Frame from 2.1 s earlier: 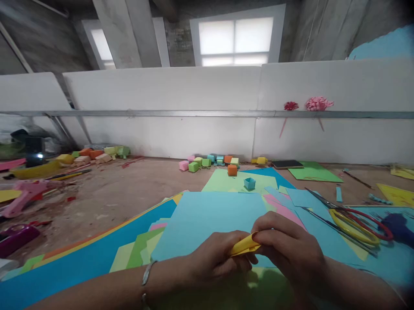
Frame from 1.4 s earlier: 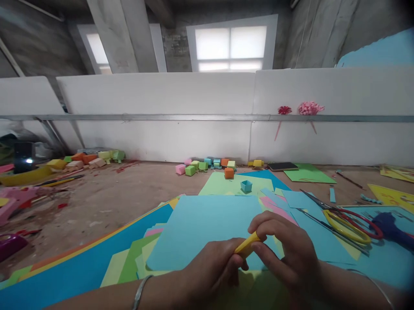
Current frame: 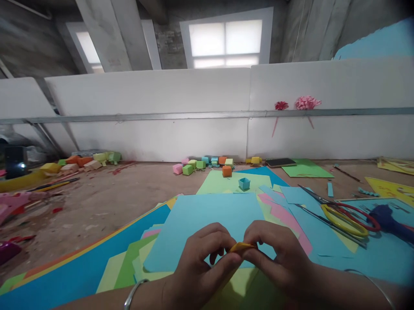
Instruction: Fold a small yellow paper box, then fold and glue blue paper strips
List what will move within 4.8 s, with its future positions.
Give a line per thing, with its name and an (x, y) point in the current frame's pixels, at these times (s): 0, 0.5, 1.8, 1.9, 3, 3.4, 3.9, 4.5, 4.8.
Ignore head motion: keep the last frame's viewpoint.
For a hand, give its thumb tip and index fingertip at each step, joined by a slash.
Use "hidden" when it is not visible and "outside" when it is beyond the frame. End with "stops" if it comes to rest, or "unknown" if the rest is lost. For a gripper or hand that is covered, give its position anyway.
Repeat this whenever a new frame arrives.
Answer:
yellow folded paper: (241, 248) (235, 262) (227, 218) (225, 224) (238, 237) (240, 236) (243, 241) (236, 231) (241, 235)
left hand: (242, 254)/(236, 261) (239, 247)/(231, 260) (239, 228)/(244, 226) (239, 232)/(245, 219) (237, 250)/(245, 228) (237, 245)/(250, 247) (242, 243)/(253, 248) (230, 237)/(238, 224) (235, 240)/(239, 236)
right hand: (244, 250)/(248, 258) (245, 259)/(248, 266) (252, 226)/(252, 235) (247, 244)/(242, 253) (243, 240)/(247, 237) (246, 236)/(254, 240) (250, 229)/(252, 240) (248, 227)/(240, 227) (250, 222)/(243, 229)

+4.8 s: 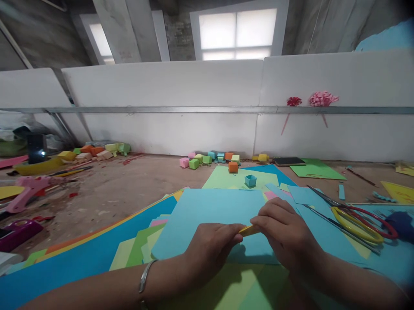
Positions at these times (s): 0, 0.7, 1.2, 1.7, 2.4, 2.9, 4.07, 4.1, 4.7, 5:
yellow folded paper: (248, 231) (241, 213) (248, 217) (247, 225) (247, 236) (252, 232) (238, 235) (238, 235) (241, 234) (238, 239)
left hand: (242, 236)/(247, 232) (230, 215)/(231, 226) (235, 215)/(238, 227) (240, 226)/(236, 244) (245, 224)/(246, 229) (253, 260)/(243, 261) (221, 270)/(233, 257) (222, 273)/(234, 256) (244, 308)/(232, 257) (244, 307)/(234, 256)
right hand: (259, 219)/(251, 225) (263, 197)/(263, 203) (250, 224)/(256, 222) (256, 219)/(256, 227) (245, 250)/(250, 260) (248, 247)/(248, 248) (242, 255)/(239, 254) (242, 258)/(240, 259) (269, 227)/(264, 230) (236, 283)/(225, 241)

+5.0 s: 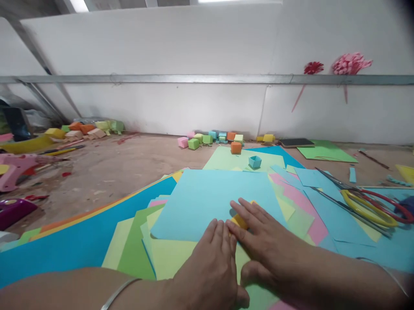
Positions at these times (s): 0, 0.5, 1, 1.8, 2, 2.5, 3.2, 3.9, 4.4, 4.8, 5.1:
yellow folded paper: (241, 220) (244, 218) (250, 207) (246, 221) (241, 222) (239, 218) (240, 215) stops
left hand: (246, 283)/(236, 236) (250, 286)/(234, 237) (232, 228)/(236, 224) (219, 229)/(224, 236) (217, 230)/(224, 240) (236, 255)/(226, 240) (229, 232)/(230, 242) (230, 217)/(236, 210) (228, 217)/(233, 212) (225, 216)/(231, 207) (227, 218)/(235, 191)
right hand: (238, 262)/(227, 222) (256, 207)/(255, 187) (259, 203)/(258, 210) (259, 216)/(262, 228) (255, 235)/(258, 241) (254, 245)/(241, 236) (254, 227)/(257, 240) (257, 218)/(265, 228) (257, 217)/(263, 225) (257, 217)/(256, 205) (255, 218)/(247, 196)

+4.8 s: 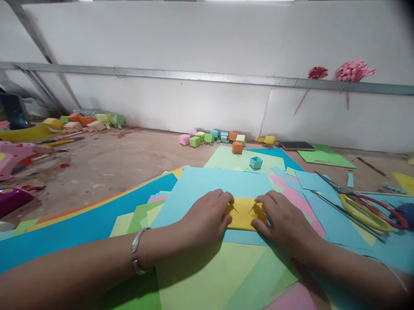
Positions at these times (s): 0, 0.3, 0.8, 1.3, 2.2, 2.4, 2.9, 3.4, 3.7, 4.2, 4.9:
yellow folded paper: (244, 214) (242, 215) (242, 221) (241, 225) (244, 216) (247, 195) (235, 201) (252, 231) (250, 233) (261, 218) (262, 219)
left hand: (226, 215)/(232, 206) (227, 217)/(237, 191) (228, 220)/(231, 208) (219, 220)/(227, 222) (226, 211)/(227, 217) (240, 198)/(234, 182) (247, 206)/(251, 201) (248, 231)/(255, 234) (246, 230)/(247, 236) (264, 234)/(261, 246) (260, 225)/(258, 240)
right hand: (258, 217)/(256, 205) (255, 218)/(248, 196) (261, 210)/(254, 216) (260, 218)/(253, 221) (262, 217)/(257, 222) (267, 209)/(257, 200) (251, 246)/(243, 226) (278, 229)/(266, 239) (266, 234)/(265, 244) (283, 205)/(279, 216) (284, 206)/(279, 211)

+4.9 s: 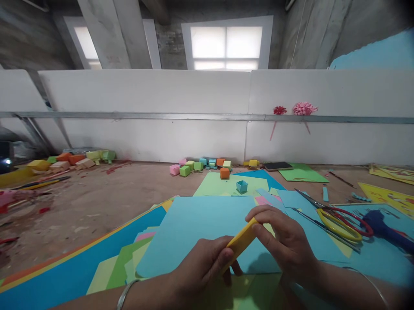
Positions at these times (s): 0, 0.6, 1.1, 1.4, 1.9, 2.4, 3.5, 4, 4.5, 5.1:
yellow folded paper: (241, 242) (236, 236) (234, 246) (233, 250) (231, 253) (238, 250) stops
left hand: (237, 247)/(242, 266) (228, 230)/(227, 239) (220, 236)/(220, 244) (217, 241)/(219, 246) (220, 249)/(218, 260) (223, 252)/(225, 254) (223, 259)/(235, 246) (218, 270)/(232, 253) (219, 268)/(231, 253) (219, 271)/(230, 256)
right hand: (256, 227)/(251, 232) (253, 212)/(246, 208) (246, 231)/(247, 241) (248, 233)/(249, 242) (238, 242)/(239, 248) (257, 249)/(260, 258) (257, 256)/(258, 253) (261, 245)/(258, 247) (262, 278)/(259, 274) (268, 279)/(271, 287)

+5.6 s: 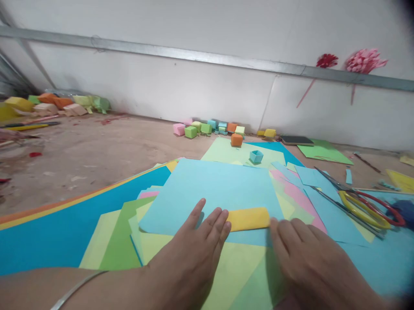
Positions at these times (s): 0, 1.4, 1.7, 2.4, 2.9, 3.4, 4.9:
yellow folded paper: (247, 220) (243, 217) (243, 219) (251, 221) (254, 222) (246, 223) (244, 233)
left hand: (215, 251)/(230, 229) (222, 228)/(230, 219) (228, 226)/(237, 216) (251, 218)/(236, 234) (266, 242)/(260, 231) (247, 203)/(239, 212) (235, 222)/(241, 223)
right hand: (282, 247)/(273, 243) (253, 223)/(250, 195) (263, 217)/(251, 189) (261, 207)/(252, 219) (264, 209)/(257, 216) (263, 214)/(255, 181) (268, 208)/(256, 206)

